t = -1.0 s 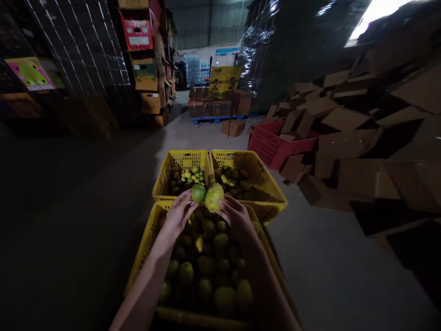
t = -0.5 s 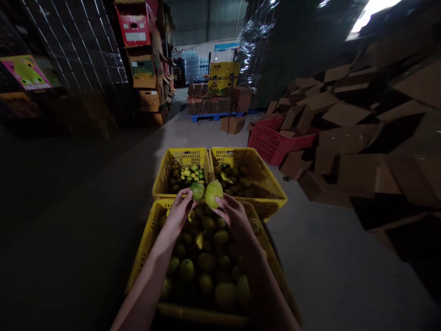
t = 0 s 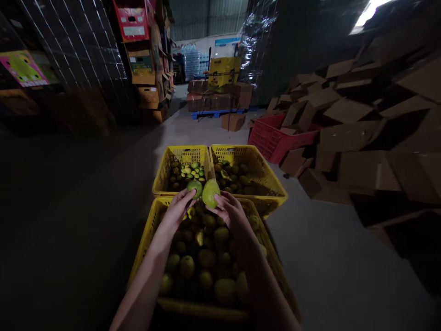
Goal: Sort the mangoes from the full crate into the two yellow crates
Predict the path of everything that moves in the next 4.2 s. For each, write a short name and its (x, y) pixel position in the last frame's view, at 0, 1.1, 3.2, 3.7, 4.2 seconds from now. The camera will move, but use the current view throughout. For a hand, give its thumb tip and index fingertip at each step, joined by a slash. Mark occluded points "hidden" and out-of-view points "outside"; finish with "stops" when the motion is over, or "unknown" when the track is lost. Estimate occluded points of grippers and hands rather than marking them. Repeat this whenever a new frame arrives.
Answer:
yellow-green mango: (211, 193) (214, 192) (220, 212) hidden hidden
left hand: (198, 190)/(198, 189) (201, 198)/(193, 183) (180, 198)/(184, 197) (173, 193)/(176, 191) (161, 193)/(165, 190)
right hand: (216, 196)/(217, 193) (210, 202)/(218, 188) (221, 200)/(222, 203) unknown

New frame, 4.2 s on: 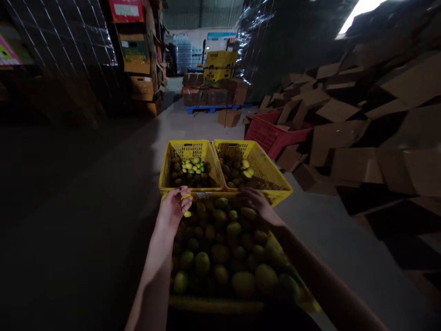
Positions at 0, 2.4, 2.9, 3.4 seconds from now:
left hand: (180, 191)/(184, 188) (175, 189)/(180, 184) (169, 194)/(175, 186) (168, 185)/(174, 183)
right hand: (242, 192)/(239, 192) (191, 183)/(204, 201) (205, 214)/(212, 219) (202, 191)/(206, 188)

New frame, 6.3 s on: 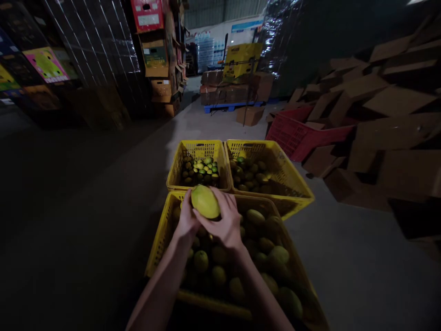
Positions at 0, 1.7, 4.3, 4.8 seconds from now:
large oval yellow mango: (205, 202) (214, 207) hidden (227, 209)
left hand: (190, 188)/(196, 185) (187, 189)/(194, 182) (192, 187)/(199, 182) (197, 186)/(207, 182)
right hand: (198, 210)/(207, 186) (217, 195)/(209, 199) unknown

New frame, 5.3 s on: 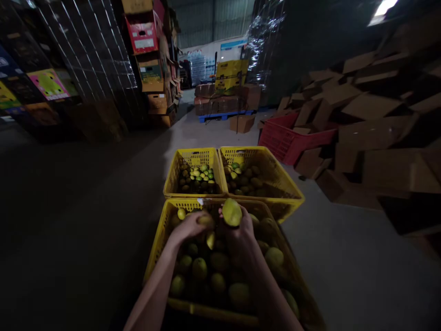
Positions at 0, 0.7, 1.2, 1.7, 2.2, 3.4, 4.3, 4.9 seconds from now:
spotted yellow mango: hidden hidden hidden hidden hidden hidden (273, 228) (233, 209)
left hand: (212, 230)/(212, 222) (194, 201)/(195, 199) (195, 202)/(196, 200) (190, 207)/(190, 203) (187, 206)/(186, 204) (189, 203)/(190, 205) (214, 242)/(207, 236) (215, 211)/(212, 201)
right hand: (238, 200)/(231, 197) (230, 203)/(226, 207) unknown

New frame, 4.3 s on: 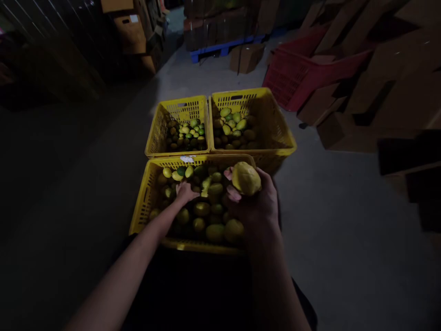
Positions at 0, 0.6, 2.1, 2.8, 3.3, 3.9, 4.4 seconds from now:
spotted yellow mango: (246, 178) (204, 164) (198, 170) (199, 168) (201, 177) (206, 169) (222, 175)
small round yellow mango: hidden (186, 161) (174, 162) (180, 161) (180, 168) (183, 165) (191, 192)
left hand: (200, 193)/(194, 189) (184, 167)/(184, 157) (175, 165)/(176, 156) (171, 159)/(178, 153) (178, 161)/(188, 171) (180, 167)/(183, 157) (190, 178)/(188, 176)
right hand: (255, 165)/(241, 167) (194, 175)/(210, 157) (189, 181)/(208, 164) (199, 170)/(204, 164) (201, 165)/(194, 167) (198, 171)/(210, 159) (229, 166)/(223, 165)

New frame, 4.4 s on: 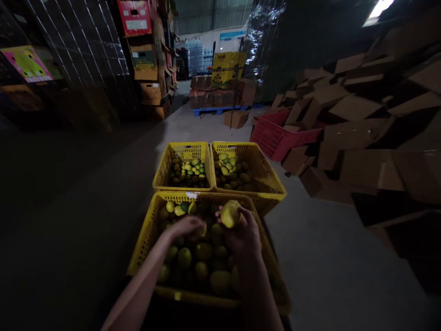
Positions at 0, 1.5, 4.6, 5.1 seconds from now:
left hand: (200, 214)/(198, 212) (166, 192)/(170, 191) (174, 190)/(187, 188) (173, 194)/(190, 195)
right hand: (237, 206)/(231, 205) (221, 212)/(220, 212) unknown

